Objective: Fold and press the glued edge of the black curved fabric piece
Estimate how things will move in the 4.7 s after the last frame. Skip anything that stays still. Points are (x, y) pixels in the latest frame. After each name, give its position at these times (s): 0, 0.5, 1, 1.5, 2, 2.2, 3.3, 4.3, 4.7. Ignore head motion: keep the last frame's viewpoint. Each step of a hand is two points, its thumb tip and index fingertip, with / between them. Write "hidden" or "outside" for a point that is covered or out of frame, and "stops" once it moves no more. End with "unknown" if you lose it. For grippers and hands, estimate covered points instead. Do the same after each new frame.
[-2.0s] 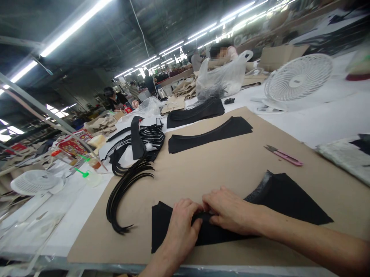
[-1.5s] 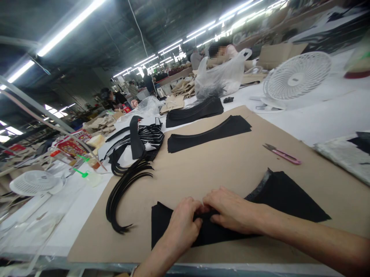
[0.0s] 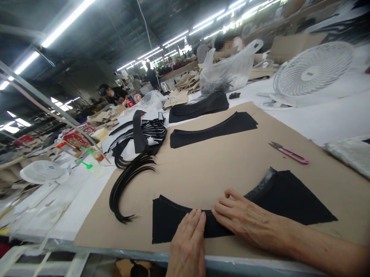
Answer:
black curved fabric piece with folded edge: (223, 229) (223, 227) (223, 228) (227, 227) (231, 228) (232, 228) (237, 230) (240, 230) (233, 227)
left hand: (196, 236)/(206, 215) (184, 225)/(193, 210) (189, 224)/(196, 210) (183, 221)/(191, 209) (214, 220)/(229, 215) (214, 220)/(228, 219) (224, 221)/(236, 217) (227, 220)/(235, 209) (238, 218)/(256, 214)
right hand: (227, 217)/(222, 225) (226, 216)/(217, 221) (227, 217)/(203, 216) (231, 216)/(225, 213) (235, 214)/(229, 218) (236, 216)/(234, 222) (246, 214)/(241, 214) (259, 213)/(252, 210) (263, 209)/(262, 211)

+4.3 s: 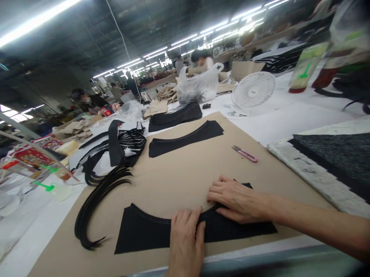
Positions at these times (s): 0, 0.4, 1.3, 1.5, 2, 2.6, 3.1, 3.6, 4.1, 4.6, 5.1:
black curved fabric piece with folded edge: (207, 229) (202, 228) (196, 233) (195, 233) (194, 232) (200, 231) (199, 231) (201, 228) (205, 225) (206, 224) (215, 222)
left hand: (197, 223)/(204, 210) (206, 219)/(220, 212) (218, 211)/(228, 203) (219, 213)/(231, 206) (221, 219)/(230, 204) (227, 210)/(238, 203) (228, 214)/(235, 197) (228, 214)/(238, 197) (229, 215)/(239, 198) (232, 213)/(240, 195) (238, 195)/(247, 194)
right hand: (222, 211)/(216, 209) (225, 206)/(224, 209) (236, 204)/(231, 201) (235, 199)/(235, 203) (243, 201)/(242, 201) (243, 199)/(240, 200) (249, 194)/(247, 199) (254, 192)/(248, 197) (254, 189)/(248, 193) (257, 189)/(249, 188) (259, 199)/(255, 190)

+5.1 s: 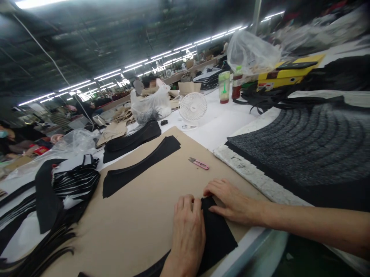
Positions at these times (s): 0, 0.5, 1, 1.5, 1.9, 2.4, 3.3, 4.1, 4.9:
black curved fabric piece with folded edge: (176, 258) (189, 251) (194, 249) (170, 261) (169, 260) (170, 258) (172, 259) (168, 265) (162, 270)
left hand: (195, 211)/(203, 206) (193, 207)/(201, 209) (190, 197)/(195, 198) (193, 222)/(201, 209) (193, 221)/(199, 205) (193, 224)/(199, 204) (194, 229)/(199, 205) (195, 233)/(198, 208) (190, 255)/(186, 225)
right hand: (212, 207)/(207, 200) (213, 209)/(209, 201) (215, 208)/(208, 199) (212, 199)/(203, 197) (204, 197)/(205, 202) (204, 196)/(204, 200) (213, 193)/(198, 196) (220, 200)/(198, 200) (218, 209)/(196, 206)

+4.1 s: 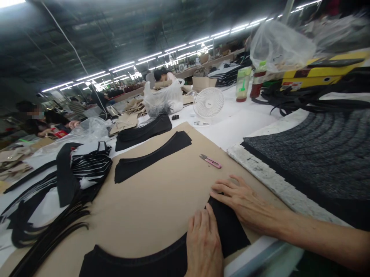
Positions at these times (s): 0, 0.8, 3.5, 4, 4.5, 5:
black curved fabric piece with folded edge: (176, 255) (165, 263) (146, 214) (146, 158) (148, 158) (151, 159)
left hand: (204, 230)/(209, 206) (200, 250)/(197, 220) (103, 223)/(102, 218) (116, 162)/(112, 163) (135, 169)/(137, 165) (165, 166)/(165, 162)
right hand: (233, 200)/(209, 197) (230, 210)/(207, 203) (195, 174)/(187, 180) (174, 137)/(171, 141) (174, 137)/(168, 139) (303, 177)/(308, 173)

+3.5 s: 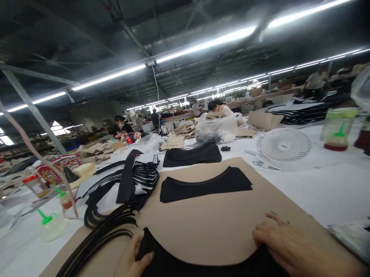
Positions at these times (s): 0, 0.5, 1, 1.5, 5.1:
black curved fabric piece with folded edge: (202, 272) (197, 188) (200, 188) (205, 192) (205, 192)
left hand: (152, 248)/(149, 239) (166, 180)/(162, 178) (182, 195)/(184, 190) (220, 208)/(219, 201) unknown
right hand: (272, 245)/(258, 247) (233, 174)/(226, 177) (233, 174)/(224, 175) unknown

